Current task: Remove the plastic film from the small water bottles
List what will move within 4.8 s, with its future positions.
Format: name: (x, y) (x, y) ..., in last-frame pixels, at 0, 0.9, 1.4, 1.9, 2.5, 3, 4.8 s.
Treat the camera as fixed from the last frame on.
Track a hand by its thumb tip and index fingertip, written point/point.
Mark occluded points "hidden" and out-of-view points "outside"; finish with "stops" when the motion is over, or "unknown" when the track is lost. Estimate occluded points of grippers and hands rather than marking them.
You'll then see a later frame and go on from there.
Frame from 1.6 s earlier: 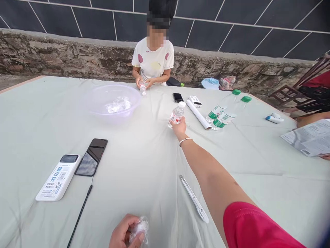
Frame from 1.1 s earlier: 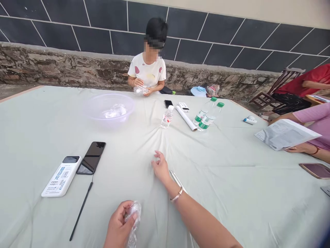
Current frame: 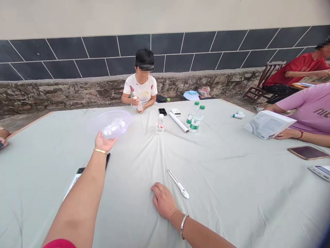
small water bottle with red-and-white label: (138, 105) (138, 105) (138, 105) (138, 105) (139, 121) (140, 186) outside
clear plastic film: (138, 105) (138, 105) (138, 105) (138, 105) (139, 121) (139, 186) outside
white utility knife: (178, 184) (178, 184) (178, 184) (178, 184) (178, 184) (178, 184) (153, 185)
left hand: (99, 131)/(109, 130) (136, 196)/(137, 199) (136, 197)/(137, 199) (137, 198)/(141, 202) (138, 200)/(141, 204) (136, 196)/(138, 199) (136, 197)/(143, 202)
right hand: (158, 195)/(150, 191) (155, 194)/(149, 191) (157, 194)/(150, 191) (145, 150)/(145, 145) (137, 128)/(143, 125) (143, 189)/(148, 178) (156, 188)/(152, 183)

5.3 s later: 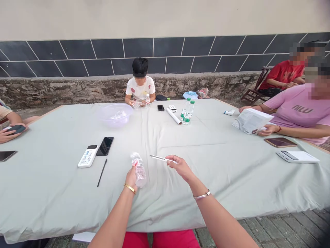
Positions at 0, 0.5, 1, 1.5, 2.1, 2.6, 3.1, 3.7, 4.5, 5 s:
small water bottle with red-and-white label: (139, 170) (140, 169) (138, 172) (137, 171) (137, 170) (133, 170) (132, 168) (136, 168) stops
clear plastic film: (139, 170) (141, 170) (140, 172) (140, 172) (140, 173) (137, 174) (136, 175) (142, 173) (145, 173) (146, 173)
left hand: (135, 162)/(139, 166) (141, 165)/(138, 166) (138, 168)/(133, 168) (133, 167)/(132, 169) (134, 167)/(131, 169) (130, 166)/(128, 167) (128, 165)/(126, 167) (130, 167)/(130, 169) (136, 170)/(132, 165) (139, 172)/(132, 161)
right hand: (169, 161)/(165, 160) (148, 170)/(149, 173) (145, 169)/(147, 173) (146, 168)/(148, 171) (143, 178)/(146, 181) (143, 179)/(146, 183) (145, 184)/(147, 186) (148, 167)/(151, 163) (156, 163)/(159, 170) (156, 163)/(155, 169)

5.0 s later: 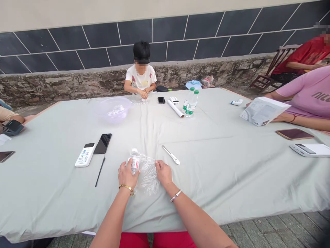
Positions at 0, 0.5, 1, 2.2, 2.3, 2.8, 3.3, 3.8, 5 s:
small water bottle with red-and-white label: (134, 165) (126, 166) (124, 165) (125, 164) (126, 164) (131, 162) (139, 159) (149, 155) (155, 133)
clear plastic film: (145, 172) (143, 169) (144, 167) (149, 165) (147, 166) (144, 165) (136, 163) (134, 164) (134, 165)
left hand: (138, 170)/(131, 159) (130, 167)/(121, 161) (119, 165)/(118, 163) (118, 168)/(120, 171) (119, 167)/(120, 171) (119, 165)/(121, 166) unknown
right hand: (157, 161)/(156, 167) (159, 160)/(156, 163) (162, 158)/(160, 160) (120, 170)/(130, 156) (123, 168)/(132, 156) (127, 166)/(137, 154) (137, 164)/(139, 151) (145, 160)/(153, 149) (151, 140)/(157, 133)

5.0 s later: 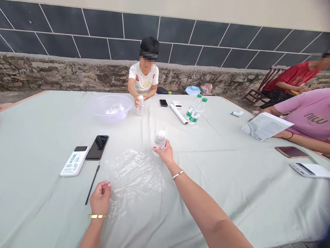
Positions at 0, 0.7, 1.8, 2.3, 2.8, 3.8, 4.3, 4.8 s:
small water bottle with red-and-white label: (140, 105) (140, 105) (140, 105) (140, 105) (140, 105) (140, 105) (140, 106) (137, 120)
small water bottle with red-and-white label: (160, 141) (161, 141) (160, 142) (162, 121) (159, 113) stops
clear plastic film: (134, 179) (128, 180) (128, 177) (130, 184) (130, 186) (111, 106) stops
clear plastic film: (140, 105) (140, 105) (140, 105) (140, 105) (140, 105) (140, 105) (140, 106) (137, 120)
left hand: (110, 183)/(109, 185) (102, 190)/(104, 190) (131, 167)/(124, 175) (129, 172)/(123, 181) (128, 179)/(125, 187) (126, 126)/(125, 128) unknown
right hand: (154, 149)/(161, 141) (156, 149)/(164, 139) (158, 156)/(161, 150) (156, 129)/(161, 126) (156, 131)/(156, 127) (148, 145)/(145, 141) (137, 114)/(145, 111) (136, 130)/(139, 127)

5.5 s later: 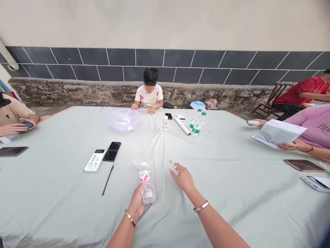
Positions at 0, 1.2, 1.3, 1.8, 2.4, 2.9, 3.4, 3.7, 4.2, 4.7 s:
small water bottle with red-and-white label: (146, 183) (147, 185) (149, 185) (154, 180) (153, 185) (149, 184) (151, 182) (154, 181) (148, 175) (145, 173)
clear plastic film: (145, 181) (146, 183) (148, 184) (152, 178) (152, 183) (148, 181) (149, 177) (152, 179) (149, 171) (147, 169)
white utility knife: (175, 167) (176, 169) (177, 170) (180, 172) stops
left hand: (145, 180)/(149, 183) (143, 179)/(147, 181) (144, 179)/(149, 183) (148, 182)/(148, 178) (147, 185)/(151, 184) (144, 183)/(147, 183) (147, 182)/(147, 183) (146, 178)/(149, 181) (151, 177)/(144, 179) (148, 173)/(142, 176)
right hand: (169, 171)/(171, 169) (177, 171)/(175, 172) (179, 172)/(178, 171) (152, 177)/(149, 174) (158, 176)/(158, 186) (157, 173)/(156, 181) (155, 175)/(156, 182) (160, 173)/(159, 181) (159, 172)/(159, 181) (157, 177)/(159, 184)

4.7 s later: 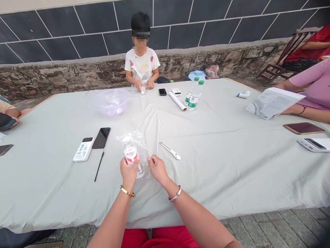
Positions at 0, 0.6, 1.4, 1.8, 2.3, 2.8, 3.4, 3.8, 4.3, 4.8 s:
small water bottle with red-and-white label: (132, 157) (139, 160) (121, 162) (124, 164) (127, 167) (135, 164) (146, 155) (157, 135) (153, 135) (153, 135)
clear plastic film: (136, 152) (147, 158) (144, 159) (148, 158) (147, 159) (136, 167) (136, 169) (129, 171) (128, 172) (133, 172)
left hand: (138, 156)/(133, 159) (139, 157)/(135, 149) (121, 158)/(117, 160) (124, 160)/(123, 162) (122, 162)/(124, 167) (115, 164)/(116, 166) (112, 173)/(116, 171) (101, 177)/(103, 183) (122, 182)/(127, 181) (129, 164)/(128, 161)
right hand: (149, 157)/(151, 164) (154, 159)/(156, 166) (167, 164)/(166, 161) (127, 166)/(132, 156) (126, 165)/(134, 155) (137, 170)/(135, 161) (147, 164)/(147, 148) (153, 142)/(160, 132) (148, 150)/(152, 137) (139, 161)/(137, 160)

